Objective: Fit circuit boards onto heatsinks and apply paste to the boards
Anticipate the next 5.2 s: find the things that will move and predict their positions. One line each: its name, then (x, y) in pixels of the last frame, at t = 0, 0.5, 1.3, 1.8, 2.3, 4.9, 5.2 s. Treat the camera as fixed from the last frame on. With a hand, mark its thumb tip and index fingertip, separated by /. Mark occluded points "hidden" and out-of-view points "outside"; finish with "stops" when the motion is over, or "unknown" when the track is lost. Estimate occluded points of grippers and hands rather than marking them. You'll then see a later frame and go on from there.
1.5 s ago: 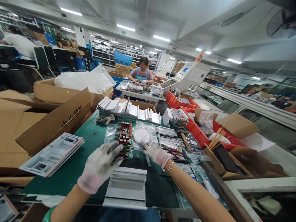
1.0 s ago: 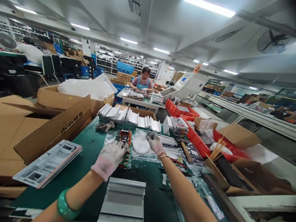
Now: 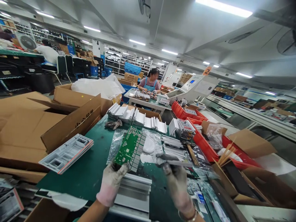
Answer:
green circuit board: (130, 149) (132, 154) (129, 158) (128, 157) (121, 164) (92, 187) (95, 189)
paste brush: (166, 162) (159, 180) (160, 183) (152, 211) (154, 165) stops
silver metal strip: hidden hidden hidden hidden hidden (186, 175) outside
left hand: (131, 163)/(126, 160) (130, 171)/(125, 165) (126, 174)/(122, 167) (125, 174)/(121, 168) (113, 178)/(109, 169) (81, 180)/(73, 193) (86, 182)/(75, 194)
right hand: (162, 161)/(160, 159) (154, 179)/(149, 175) (156, 179)/(152, 174) (149, 211)/(141, 200) (155, 161)/(150, 158) (182, 177)/(186, 166) (173, 215)/(174, 205)

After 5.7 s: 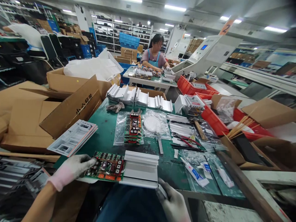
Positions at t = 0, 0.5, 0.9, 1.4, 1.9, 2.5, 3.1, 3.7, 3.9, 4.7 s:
green circuit board: (106, 166) (114, 168) (116, 168) (133, 171) (135, 170) (135, 170) (135, 171) (131, 172) (131, 171) (133, 173)
aluminium heatsink: (141, 169) (142, 168) (142, 168) (135, 167) (135, 165) (135, 165) (136, 166) (132, 166) (132, 166) (134, 168)
silver metal strip: (162, 191) (161, 191) (158, 192) (153, 197) (163, 170) (166, 190) (167, 169) (161, 166) (159, 164) (163, 167)
left hand: (98, 160)/(91, 168) (99, 166)/(99, 165) (112, 180)/(106, 171) (115, 181)/(113, 175) (117, 179)/(115, 160) (143, 203)/(146, 187) (127, 181)/(124, 164) (116, 178)/(117, 163) (117, 178)/(117, 163) (117, 182)/(120, 166)
right hand: (156, 187)/(153, 179) (158, 188)/(153, 176) (159, 194)/(153, 177) (150, 191)/(146, 183) (167, 175)/(162, 168) (174, 189)/(170, 184) (174, 176)/(164, 164) (167, 169)/(160, 162) (165, 167)/(160, 165) (177, 173)/(178, 166)

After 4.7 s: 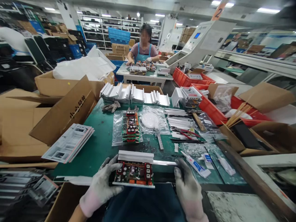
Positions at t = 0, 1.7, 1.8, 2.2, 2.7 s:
green circuit board: (134, 173) (128, 179) (128, 179) hidden hidden
aluminium heatsink: (135, 168) (128, 172) stops
white printed cover panel: (68, 142) (137, 210) (133, 200) (135, 172) (133, 173)
left hand: (119, 184)/(120, 167) (120, 202)/(125, 199) (114, 202)/(123, 175) (126, 186)/(123, 159) (124, 185)/(125, 163)

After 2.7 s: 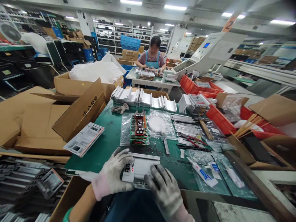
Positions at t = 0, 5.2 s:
right hand: (152, 183)/(145, 175) (184, 138)/(168, 138)

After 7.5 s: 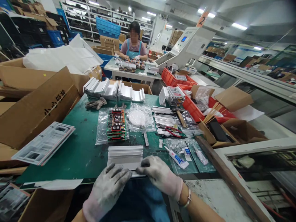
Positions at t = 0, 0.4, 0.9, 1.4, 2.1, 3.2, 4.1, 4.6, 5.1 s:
paste brush: (146, 138) (146, 138) (146, 138) (146, 132) (139, 111) (142, 176) (144, 172) (152, 139) (147, 137)
green circuit board: (117, 120) (117, 120) (117, 120) (115, 120) (114, 119) (113, 137) (112, 141) (111, 146) (97, 151)
thin black strip: (133, 171) (131, 171) (124, 174) stops
left hand: (122, 178)/(131, 175) (118, 179)/(121, 171) (122, 177)/(125, 171) (114, 133)/(118, 125) (112, 133)/(118, 127) (112, 153)/(108, 149) (108, 156)/(106, 150) (105, 161)/(103, 157) (91, 165)/(86, 156)
right hand: (147, 172)/(137, 172) (148, 171)/(144, 169) (146, 148)/(144, 147) (144, 130)/(139, 130) (132, 106)/(135, 109) (138, 172)/(132, 173) (142, 165)/(136, 161) (149, 137)/(147, 134) (145, 138)/(139, 134)

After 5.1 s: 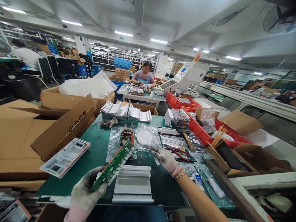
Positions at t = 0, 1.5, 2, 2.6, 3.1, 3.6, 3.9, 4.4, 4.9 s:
green circuit board: (114, 165) hidden (96, 185) (96, 188) (100, 187) (118, 189) (128, 190) stops
silver metal strip: hidden hidden (175, 151) (163, 200) (159, 200) (156, 205) (152, 210) (155, 181) (154, 180)
right hand: (154, 158)/(149, 153) (170, 139)/(173, 139) (178, 157)/(176, 148) (158, 199)/(156, 193) (154, 200)/(150, 194) (155, 204)/(149, 196) (150, 206)/(147, 198) (162, 188)/(155, 179) (161, 185)/(154, 177)

